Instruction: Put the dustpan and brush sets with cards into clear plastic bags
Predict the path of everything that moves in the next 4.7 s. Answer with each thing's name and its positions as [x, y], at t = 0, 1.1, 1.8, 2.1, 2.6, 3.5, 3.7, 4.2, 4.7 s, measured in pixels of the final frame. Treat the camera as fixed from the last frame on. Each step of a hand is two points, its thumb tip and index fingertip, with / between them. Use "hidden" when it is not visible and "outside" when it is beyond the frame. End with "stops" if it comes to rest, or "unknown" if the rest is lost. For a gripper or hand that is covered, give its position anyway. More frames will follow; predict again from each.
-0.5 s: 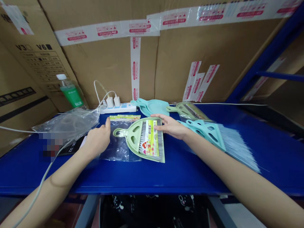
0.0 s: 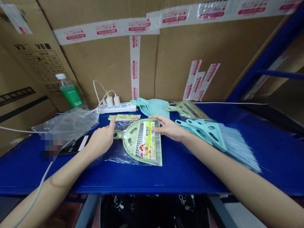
green dustpan and brush set with card: [142, 141] [139, 142] [132, 141] [130, 140] [129, 141] [128, 141] [126, 141] stops
left hand: [106, 134]/[113, 118] [108, 131]/[111, 122] [100, 131]/[104, 130] [97, 131]/[102, 133] [98, 131]/[105, 134] [100, 130]/[104, 135] [98, 130]/[102, 136] [97, 130]/[100, 136] [99, 129]/[104, 132]
right hand: [150, 130]/[147, 119] [150, 126]/[147, 122] [149, 130]/[146, 123] [149, 132]/[146, 126] [151, 130]/[146, 127] [146, 140]/[143, 128] stops

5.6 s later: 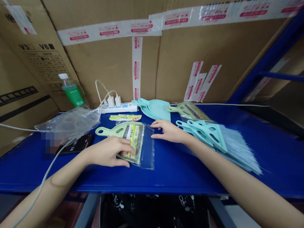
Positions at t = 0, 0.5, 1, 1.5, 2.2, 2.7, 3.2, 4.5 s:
green dustpan and brush set with card: [126, 140] [130, 141] [136, 143] [144, 139] [146, 136] stops
clear plastic bag: [132, 144] [135, 148] [141, 153] [147, 149] [148, 145] stops
left hand: [132, 166]/[133, 160] [130, 165]/[132, 172] [128, 167]/[129, 178] [125, 153]/[127, 164] [120, 142]/[125, 150] [127, 144]/[132, 149] [130, 151]/[133, 153] [130, 153]/[130, 156]
right hand: [150, 137]/[147, 129] [152, 133]/[149, 128] [153, 132]/[153, 134] [164, 140]/[169, 140] [166, 143]/[173, 142] [166, 144]/[174, 142] [166, 150]/[171, 143] [165, 153]/[169, 143]

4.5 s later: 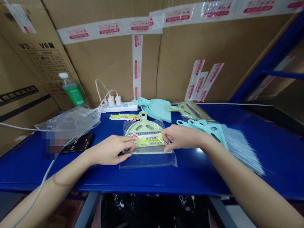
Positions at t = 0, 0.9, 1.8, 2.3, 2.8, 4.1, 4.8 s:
left hand: [130, 153]/[130, 155] [129, 150]/[128, 154] [131, 154]/[143, 150] [133, 156]/[143, 149] [133, 153]/[143, 149] [130, 154]/[131, 159] [129, 156]/[134, 160]
right hand: [165, 153]/[170, 143] [160, 154]/[163, 145] [161, 147]/[163, 149] [161, 149]/[162, 150] [161, 149]/[163, 151] [165, 129]/[161, 130] [170, 134]/[164, 134]

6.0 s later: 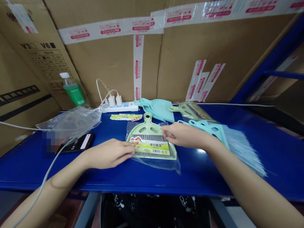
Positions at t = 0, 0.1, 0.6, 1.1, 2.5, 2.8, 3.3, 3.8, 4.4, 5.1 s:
clear plastic bag: [152, 146] [152, 146] [151, 145] [151, 142] [150, 141] [150, 140] stops
left hand: [133, 155]/[130, 161] [134, 154]/[130, 160] [132, 153]/[130, 160] [131, 155]/[132, 158] [133, 147]/[132, 154] [132, 147]/[132, 152] [132, 146]/[132, 148] [128, 144]/[132, 145] [128, 143]/[137, 144] [127, 144]/[144, 146]
right hand: [169, 138]/[167, 140] [165, 144]/[167, 145] [166, 173]/[164, 162] [166, 152]/[168, 153] [160, 156]/[165, 153] [160, 151]/[164, 152] [162, 146]/[163, 148] [168, 144]/[164, 147] [167, 140]/[162, 144] [166, 143]/[154, 146]

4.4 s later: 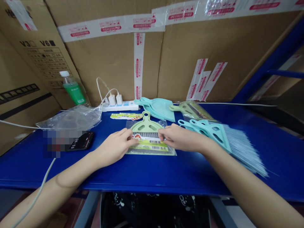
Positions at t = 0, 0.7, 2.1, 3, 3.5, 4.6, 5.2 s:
left hand: [128, 143]/[137, 143] [128, 144]/[145, 145] [120, 142]/[131, 147] [125, 141]/[129, 145] [131, 148]/[143, 146] [123, 146]/[136, 148] [119, 143]/[128, 149]
right hand: [168, 139]/[163, 143] [166, 143]/[155, 146] [179, 141]/[165, 149] [169, 140]/[166, 148] [159, 144]/[148, 147] [170, 143]/[156, 148] [177, 141]/[165, 149]

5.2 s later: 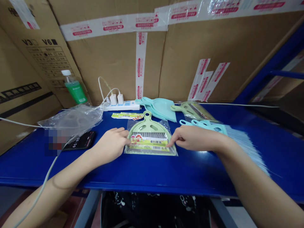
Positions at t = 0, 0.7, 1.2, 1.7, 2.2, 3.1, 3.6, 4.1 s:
left hand: [120, 143]/[130, 148] [121, 140]/[127, 147] [128, 142]/[128, 147] [131, 142]/[127, 145] [131, 142]/[127, 146] [129, 143]/[129, 144] stops
right hand: [179, 141]/[167, 149] [177, 138]/[171, 148] [174, 139]/[172, 147] [176, 142]/[173, 147] [173, 146]/[173, 147] [174, 144]/[174, 144] [174, 142]/[174, 143] [172, 141]/[170, 138]

